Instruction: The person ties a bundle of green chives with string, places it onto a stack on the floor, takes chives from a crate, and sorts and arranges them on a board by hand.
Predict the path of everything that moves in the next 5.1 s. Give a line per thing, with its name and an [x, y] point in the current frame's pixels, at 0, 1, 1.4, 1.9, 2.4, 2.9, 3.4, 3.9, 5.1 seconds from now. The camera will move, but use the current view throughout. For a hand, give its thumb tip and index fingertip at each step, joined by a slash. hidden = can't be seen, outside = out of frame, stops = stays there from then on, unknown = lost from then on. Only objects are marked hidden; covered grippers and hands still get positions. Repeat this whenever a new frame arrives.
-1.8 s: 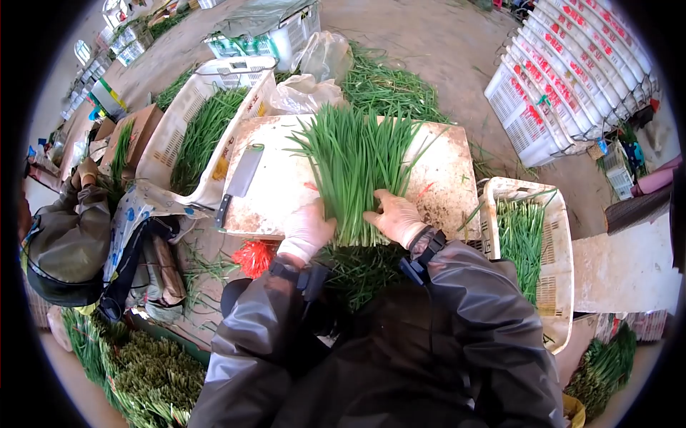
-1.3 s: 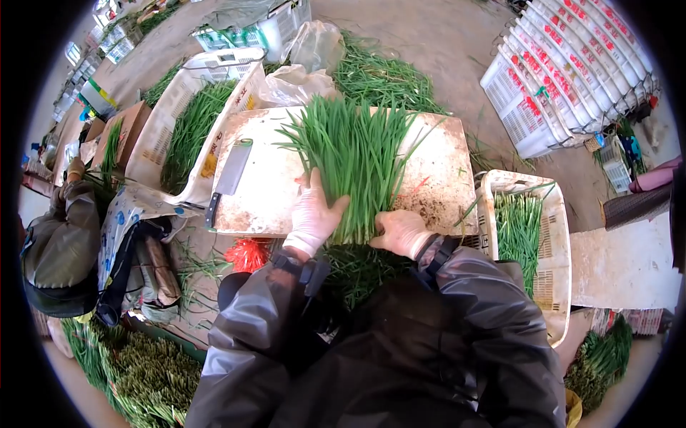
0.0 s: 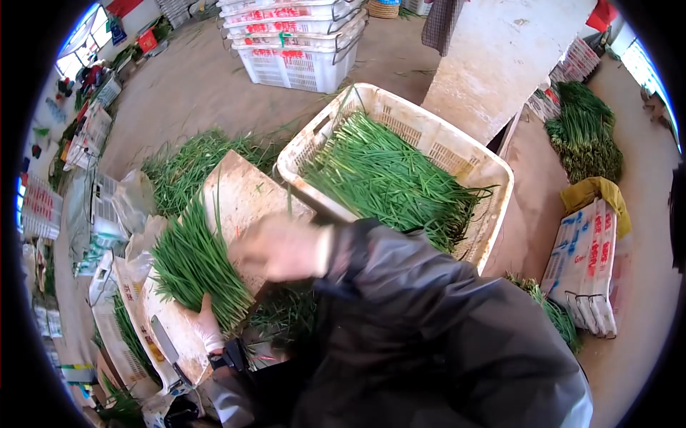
left hand: [205, 295]/[173, 299] [206, 322]/[187, 318] [207, 320]/[191, 314] [207, 324]/[197, 319] [207, 323]/[198, 317] [210, 323]/[200, 316] [210, 321]/[200, 314] [205, 325]/[196, 319] [208, 320]/[200, 313]
right hand: [247, 264]/[240, 252] [423, 263]/[423, 244] [421, 263]/[420, 243] [441, 208]/[443, 208] [444, 193]/[442, 189] [433, 205]/[436, 197] [449, 163]/[445, 163] [427, 253]/[423, 249] [423, 182]/[425, 176]

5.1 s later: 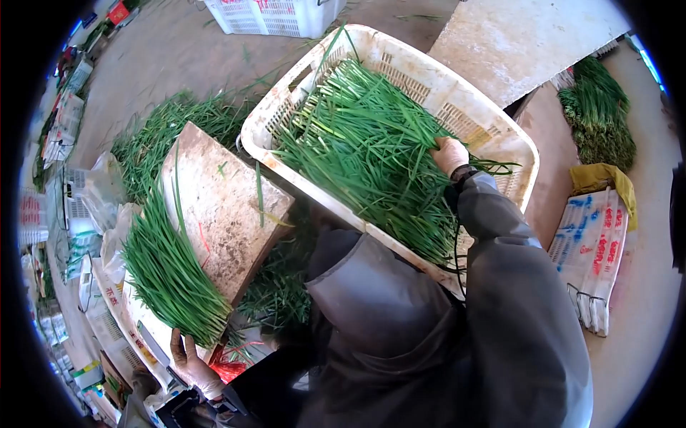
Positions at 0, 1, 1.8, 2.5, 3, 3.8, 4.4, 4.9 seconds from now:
small handful of green chives: [413, 144] [416, 147] [437, 101] [297, 420] [257, 385] [271, 383] [275, 386] [276, 386]
left hand: [186, 339]/[177, 330] [185, 346]/[174, 336] [219, 401]/[193, 394] [313, 418]/[287, 401] [259, 382]/[259, 369] [270, 375]/[272, 365] [253, 374]/[262, 366] [265, 376]/[275, 371]
right hand: [431, 152]/[433, 144] [438, 167]/[443, 161] [490, 101]/[488, 98] outside/[285, 425] [244, 375]/[235, 356] [275, 311]/[279, 299] [250, 357]/[251, 357] [261, 378]/[260, 372]

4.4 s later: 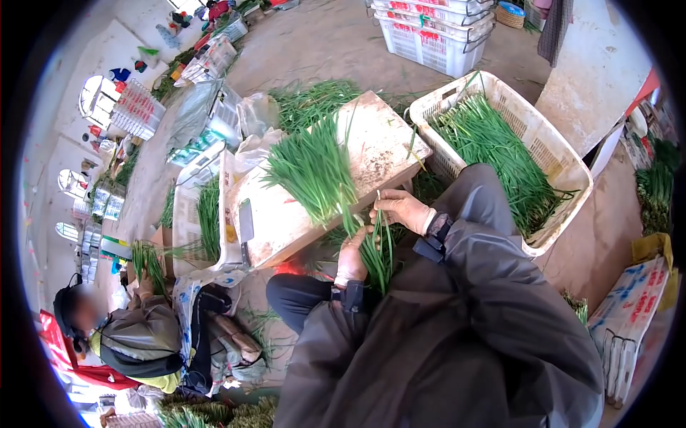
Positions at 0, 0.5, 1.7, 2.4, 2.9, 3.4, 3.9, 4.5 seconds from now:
small handful of green chives: [372, 246] [371, 248] [367, 241] [359, 235] [372, 229] [372, 230] [375, 231] [385, 236]
left hand: [361, 228]/[371, 228] [370, 234]/[378, 237] [369, 234]/[373, 234] [371, 233]/[373, 232] [378, 235]/[377, 231] [371, 234]/[372, 234] [370, 232]/[373, 235] [376, 232]/[378, 223]
right hand: [378, 202]/[378, 204] [369, 229]/[369, 227] [372, 208]/[372, 212] [382, 190]/[380, 201] [379, 196]/[379, 198] [377, 214]/[378, 215] [371, 215]/[369, 214] [370, 211]/[372, 204]

